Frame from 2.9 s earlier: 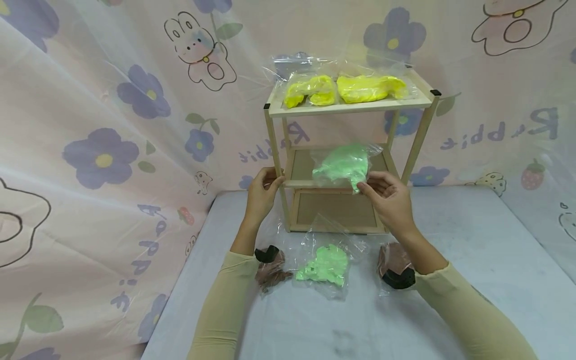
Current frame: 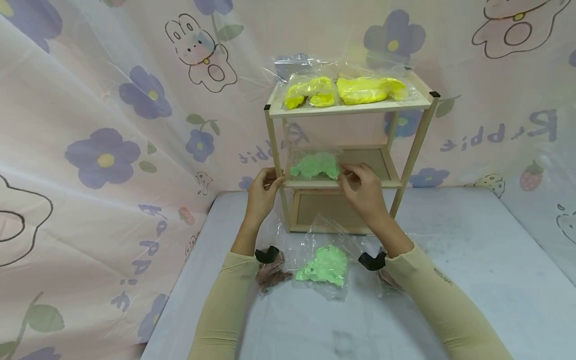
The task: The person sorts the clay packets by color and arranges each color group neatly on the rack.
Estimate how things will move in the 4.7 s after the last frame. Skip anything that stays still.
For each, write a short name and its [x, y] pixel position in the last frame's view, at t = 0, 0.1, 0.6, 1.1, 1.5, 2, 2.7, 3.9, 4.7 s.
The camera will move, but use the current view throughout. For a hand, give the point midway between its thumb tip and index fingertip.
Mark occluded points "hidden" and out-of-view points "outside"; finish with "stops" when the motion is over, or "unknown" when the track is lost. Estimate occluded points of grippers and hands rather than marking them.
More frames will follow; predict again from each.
right hand: [344, 171] [346, 173] [350, 196] [343, 232] [340, 251] [337, 271] [336, 279] [348, 269] [344, 278]

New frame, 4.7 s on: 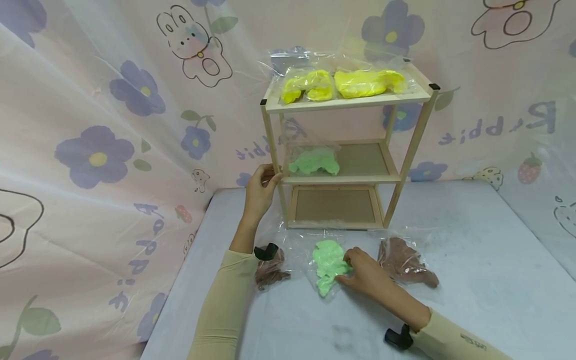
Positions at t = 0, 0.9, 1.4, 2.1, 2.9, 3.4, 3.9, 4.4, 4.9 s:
green clay packet: [328, 264] [327, 263] [329, 255] [338, 237] [354, 198] [359, 172] [363, 154] [366, 146] [364, 148]
right hand: [343, 274] [347, 272] [350, 261] [360, 246] [378, 211] [379, 183] [380, 167] [380, 158] [378, 160]

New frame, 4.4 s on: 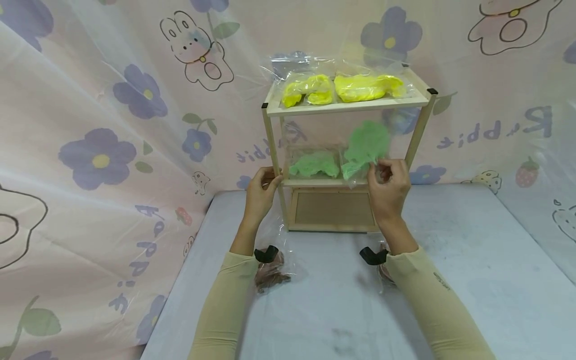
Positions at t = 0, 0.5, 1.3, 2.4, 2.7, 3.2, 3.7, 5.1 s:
green clay packet: [365, 149] [364, 151] [361, 161] stops
brown clay packet: [384, 268] [384, 268] [384, 268] [384, 268] [384, 268] [384, 268] [400, 260] [398, 259]
right hand: [379, 161] [377, 163] [378, 172] [404, 214] [410, 227] [419, 249] [418, 269] [412, 275]

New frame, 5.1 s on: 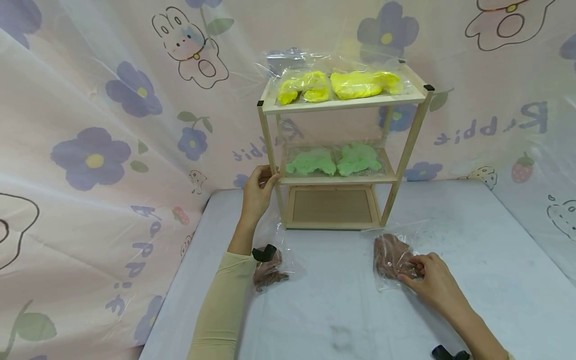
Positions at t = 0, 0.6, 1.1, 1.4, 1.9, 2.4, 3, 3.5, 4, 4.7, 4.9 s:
brown clay packet: [396, 258] [396, 261] [393, 263] [394, 263] [393, 262] [377, 274] [357, 264] [348, 245] [337, 230] [323, 217] [318, 213]
right hand: [410, 272] [414, 275] [414, 277] [421, 276] [418, 277] [403, 284] [383, 272] [375, 255] [363, 240] [346, 226] [341, 222]

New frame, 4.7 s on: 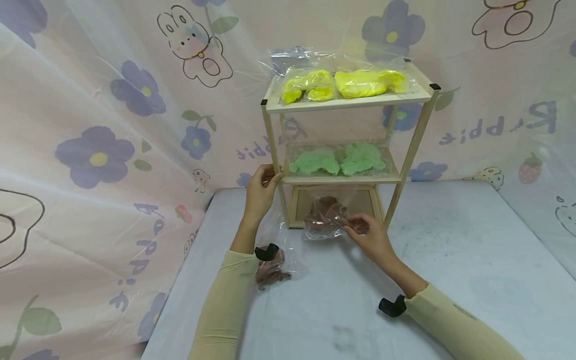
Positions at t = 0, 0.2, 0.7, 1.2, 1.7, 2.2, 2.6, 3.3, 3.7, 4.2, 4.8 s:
brown clay packet: [326, 216] [321, 212] [316, 209] [316, 203] [310, 207] stops
left hand: [284, 170] [284, 171] [283, 171] [283, 170] [283, 170] [283, 170] [284, 170] [283, 171] [280, 180] [272, 199] [266, 228]
right hand: [349, 226] [344, 222] [340, 218] [339, 216] [332, 215] [330, 215] [332, 216] [340, 225] [357, 222] [383, 209] [418, 181]

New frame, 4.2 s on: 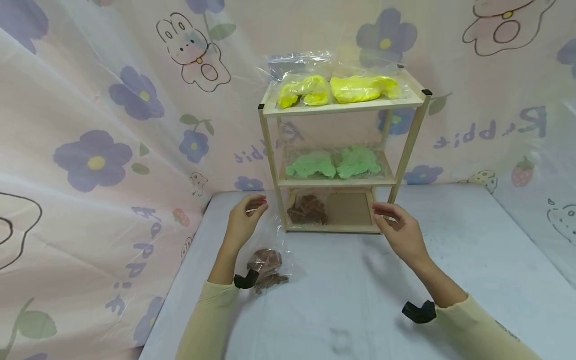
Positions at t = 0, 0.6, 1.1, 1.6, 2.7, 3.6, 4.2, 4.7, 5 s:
brown clay packet: [267, 269] [267, 269] [267, 269] [268, 268] [256, 256] [257, 255] [262, 258] stops
left hand: [269, 201] [263, 231] [261, 251] [263, 270] [247, 266] [244, 266] [250, 267] stops
right hand: [378, 211] [413, 184] [412, 167] [406, 164] stops

